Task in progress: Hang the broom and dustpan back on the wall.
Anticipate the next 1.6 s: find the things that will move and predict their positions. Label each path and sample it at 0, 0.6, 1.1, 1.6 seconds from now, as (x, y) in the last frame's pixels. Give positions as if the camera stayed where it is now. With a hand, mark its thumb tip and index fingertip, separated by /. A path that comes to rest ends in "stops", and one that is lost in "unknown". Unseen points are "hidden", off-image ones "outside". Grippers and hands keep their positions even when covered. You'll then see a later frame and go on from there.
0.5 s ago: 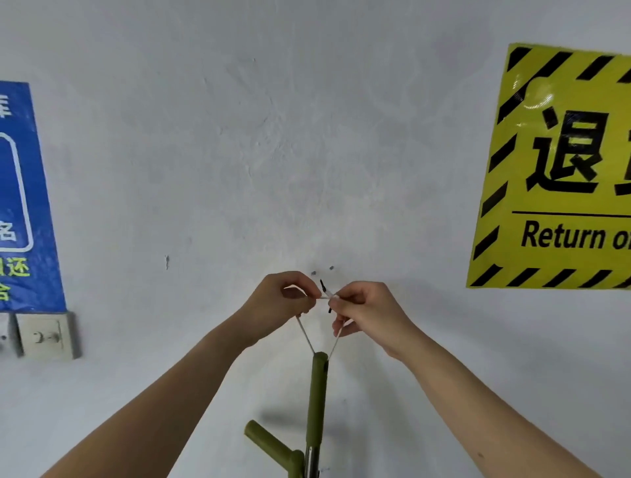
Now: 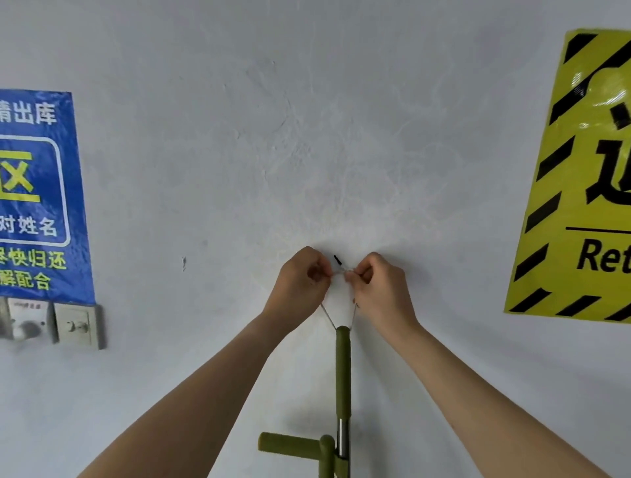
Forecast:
green broom and dustpan set with hanging cord: (343, 394) (338, 403) (327, 402) (323, 396)
left hand: (318, 280)/(328, 275) (319, 292)/(320, 291) (331, 294)/(323, 298) (321, 284)/(322, 289)
right hand: (346, 272)/(356, 279) (345, 289)/(358, 297) (339, 293)/(350, 301) (343, 293)/(350, 302)

